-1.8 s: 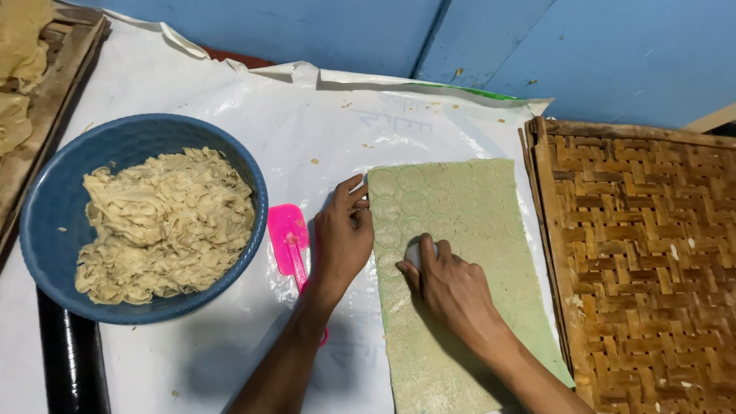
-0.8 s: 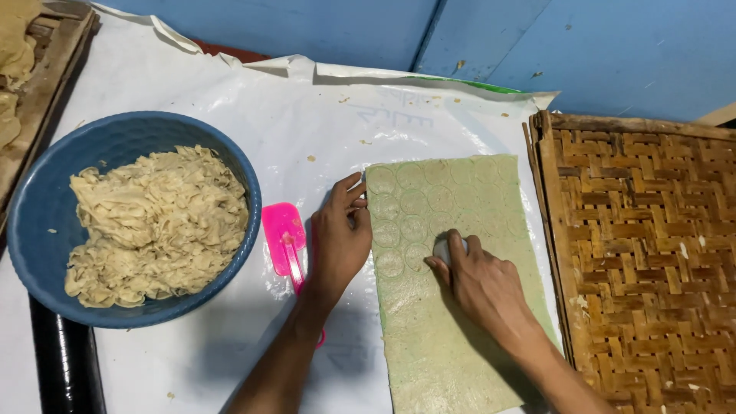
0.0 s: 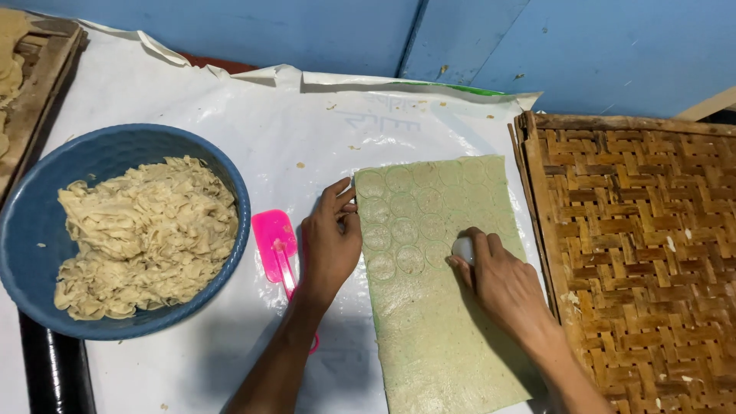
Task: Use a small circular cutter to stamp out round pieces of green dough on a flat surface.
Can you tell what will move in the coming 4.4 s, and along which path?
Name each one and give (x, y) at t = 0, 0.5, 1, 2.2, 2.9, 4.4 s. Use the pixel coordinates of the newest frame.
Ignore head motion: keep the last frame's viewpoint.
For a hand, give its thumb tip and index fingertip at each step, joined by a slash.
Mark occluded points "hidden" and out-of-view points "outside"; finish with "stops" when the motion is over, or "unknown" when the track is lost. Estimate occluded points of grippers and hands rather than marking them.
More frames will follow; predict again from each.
small white circular cutter: (463, 250) (462, 245) (508, 250) (462, 231) (506, 224) (353, 287)
green dough sheet: (446, 283) (446, 280) (450, 282) (422, 266) stops
left hand: (348, 219)/(348, 182) (348, 217)/(349, 181) (352, 208)/(339, 187) (323, 194)/(312, 189) stops
right hand: (455, 257)/(469, 237) (453, 253)/(469, 240) (505, 249)/(521, 241) (457, 234)/(465, 218) (499, 233)/(509, 215) (342, 300)/(359, 265)

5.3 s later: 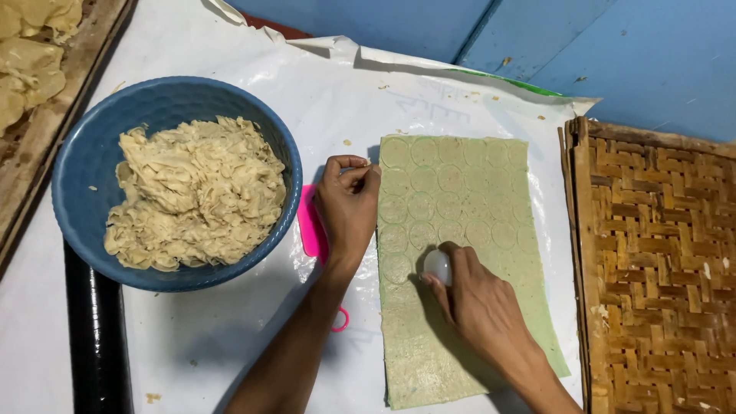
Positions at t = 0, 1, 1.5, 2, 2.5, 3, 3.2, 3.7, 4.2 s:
small white circular cutter: (437, 266) (422, 263) (456, 266) (448, 259) (488, 266) (475, 257) (473, 261) (516, 263) (508, 255)
right hand: (423, 274)/(442, 250) (409, 268)/(427, 256) (446, 276)/(466, 247) (437, 263)/(458, 253) (477, 273)/(490, 256) (463, 259)/(486, 257) (465, 264)/(484, 259) (506, 269)/(522, 256) (494, 257)/(516, 258)

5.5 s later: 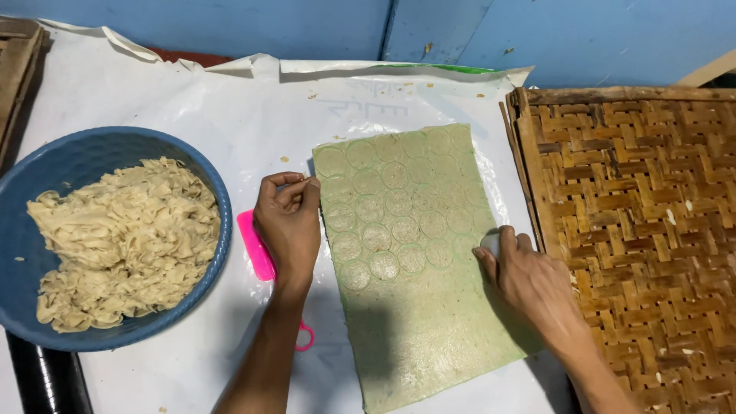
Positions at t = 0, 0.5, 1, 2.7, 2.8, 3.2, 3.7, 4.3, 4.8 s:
small white circular cutter: (491, 244) (477, 279) (454, 339) hidden (432, 412) (416, 279) (394, 257) (436, 244) (427, 257)
green dough sheet: (416, 259) (420, 259) (419, 255) (409, 252) (414, 240) (421, 224) (419, 221) (428, 230) (421, 225)
left hand: (312, 186)/(301, 181) (316, 181)/(306, 176) (315, 178)/(307, 176) (304, 176)/(306, 167) (302, 176)/(316, 166) (326, 178)/(332, 174) (329, 177)/(332, 173) (330, 173)/(334, 170) (329, 176)/(330, 175)

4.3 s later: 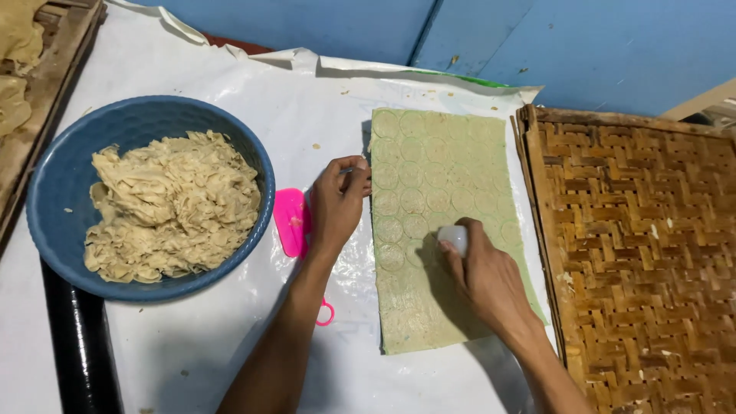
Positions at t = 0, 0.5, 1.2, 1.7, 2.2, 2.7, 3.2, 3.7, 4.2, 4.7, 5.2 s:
small white circular cutter: (452, 239) (443, 250) (443, 253) (477, 259) (453, 248) (443, 242) (485, 238) (473, 245) (469, 240) (502, 249) (494, 250)
green dough sheet: (449, 224) (443, 219) (452, 224) (452, 226) (420, 216) stops
left hand: (364, 164)/(365, 162) (363, 167)/(360, 166) (364, 181)/(360, 166) (369, 188)/(355, 169) (339, 174)/(317, 159) (339, 175)/(321, 161) (340, 174)/(321, 160) stops
right hand: (445, 253)/(456, 236) (432, 257)/(451, 239) (435, 261)/(448, 250) (472, 260)/(488, 257) (443, 255)/(459, 234) (433, 246)/(448, 241) (478, 242)/(492, 228) (464, 247)/(481, 233) (461, 245)/(475, 238) (495, 256)/(511, 238) (486, 249)/(504, 247)

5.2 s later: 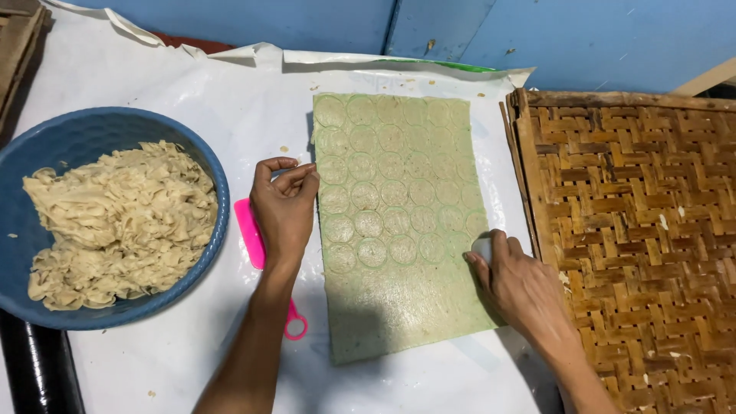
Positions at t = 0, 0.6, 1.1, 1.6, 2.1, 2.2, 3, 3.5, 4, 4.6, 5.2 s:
small white circular cutter: (483, 250) (479, 344) (390, 290) (372, 277) (377, 278) (396, 279) (386, 302) (437, 302) (409, 337) (411, 274) (404, 267)
green dough sheet: (403, 220) (405, 214) (423, 209) (421, 209) (424, 211) (424, 211) (421, 205) (424, 208) stops
left hand: (313, 178)/(293, 164) (312, 180)/(309, 162) (337, 187)/(331, 163) (341, 191)/(331, 166) (342, 191)/(332, 166) (342, 191)/(332, 166) (342, 190)/(333, 165) (344, 189)/(334, 165) (344, 189)/(334, 164) (344, 189)/(334, 164) (338, 192)/(329, 171)
right hand: (473, 250)/(495, 246) (478, 347)/(485, 331) (377, 306)/(402, 269) (357, 287)/(387, 272) (365, 286)/(391, 266) (384, 289)/(408, 267) (371, 314)/(402, 286) (423, 311)/(452, 284) (399, 349)/(421, 312) (400, 286)/(420, 253) (392, 274)/(416, 255)

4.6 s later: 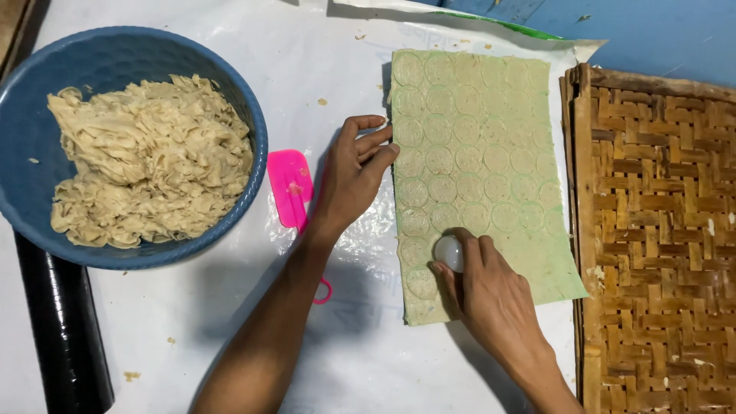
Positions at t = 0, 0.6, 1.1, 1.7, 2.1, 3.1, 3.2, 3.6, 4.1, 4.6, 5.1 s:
small white circular cutter: (450, 253) (442, 245) (478, 250) (424, 280) (414, 274) (443, 242) (441, 239) (442, 246) (455, 278) (447, 275) (489, 258)
green dough sheet: (477, 184) (479, 182) (476, 191) (449, 177) (447, 177) (450, 180) stops
left hand: (392, 154)/(382, 124) (383, 156)/(375, 132) (391, 152)/(376, 136) (359, 134)/(343, 130) (360, 135)/(342, 133) (363, 136)/(345, 132) (362, 136)/(344, 132) (361, 135)/(345, 131) (363, 135)/(346, 132) (361, 136)/(344, 133) (360, 134)/(338, 129)
right hand: (436, 264)/(461, 233) (429, 251)/(455, 234) (471, 253)/(491, 240) (406, 294)/(430, 258) (399, 285)/(427, 261) (430, 244)/(457, 234) (427, 246)/(451, 232) (429, 250)/(449, 233) (439, 292)/(460, 260) (434, 282)/(460, 260) (478, 266)/(504, 243)

